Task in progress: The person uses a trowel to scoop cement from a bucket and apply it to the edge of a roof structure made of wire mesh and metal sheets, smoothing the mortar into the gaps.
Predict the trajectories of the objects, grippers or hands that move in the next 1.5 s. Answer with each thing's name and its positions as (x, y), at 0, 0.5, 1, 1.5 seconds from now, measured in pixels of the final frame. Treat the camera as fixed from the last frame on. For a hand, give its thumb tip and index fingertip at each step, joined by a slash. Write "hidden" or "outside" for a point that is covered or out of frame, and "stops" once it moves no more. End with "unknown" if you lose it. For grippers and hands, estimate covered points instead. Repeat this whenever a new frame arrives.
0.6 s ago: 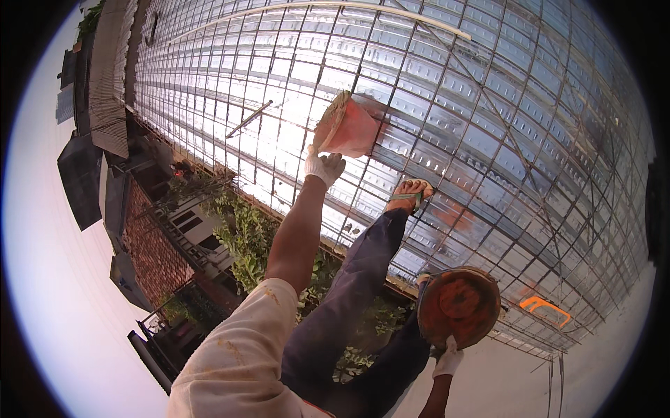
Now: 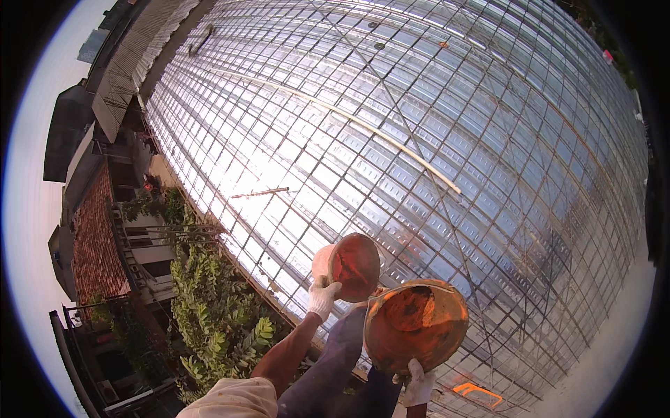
pink plastic bucket: (348, 268) (409, 322) (368, 247) hidden
orange cement-stained bucket: (416, 326) (443, 335) (414, 268) (330, 273)
left hand: (339, 282)/(336, 281) (383, 334)/(386, 337) (389, 276)/(370, 272) (308, 288)/(303, 287)
right hand: (414, 360)/(413, 357) (456, 365)/(467, 355) (446, 301)/(447, 294) (447, 188)/(452, 181)

